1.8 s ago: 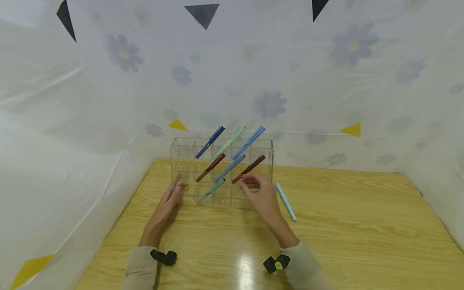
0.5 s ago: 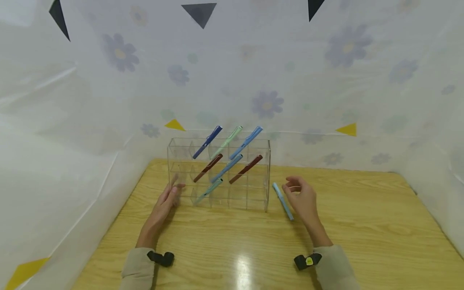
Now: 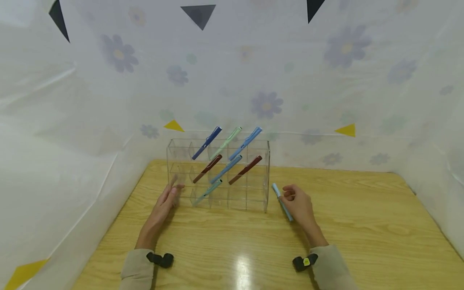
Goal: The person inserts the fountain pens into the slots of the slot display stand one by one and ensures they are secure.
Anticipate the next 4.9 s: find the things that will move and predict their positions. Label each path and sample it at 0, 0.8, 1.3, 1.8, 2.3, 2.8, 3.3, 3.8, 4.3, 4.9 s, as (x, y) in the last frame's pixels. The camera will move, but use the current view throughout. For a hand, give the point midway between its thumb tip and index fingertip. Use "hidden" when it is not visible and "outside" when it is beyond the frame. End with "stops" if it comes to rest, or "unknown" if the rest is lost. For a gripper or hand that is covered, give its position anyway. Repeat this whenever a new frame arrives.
pale sky-blue fountain pen: (282, 202) (289, 190) (296, 186) (295, 185) (288, 185) (279, 187) (268, 187) (254, 180) (241, 177) (231, 182)
right hand: (284, 194) (289, 186) (293, 176) (292, 173) (288, 175) (284, 173) (275, 171) (263, 166) (253, 166) (242, 174)

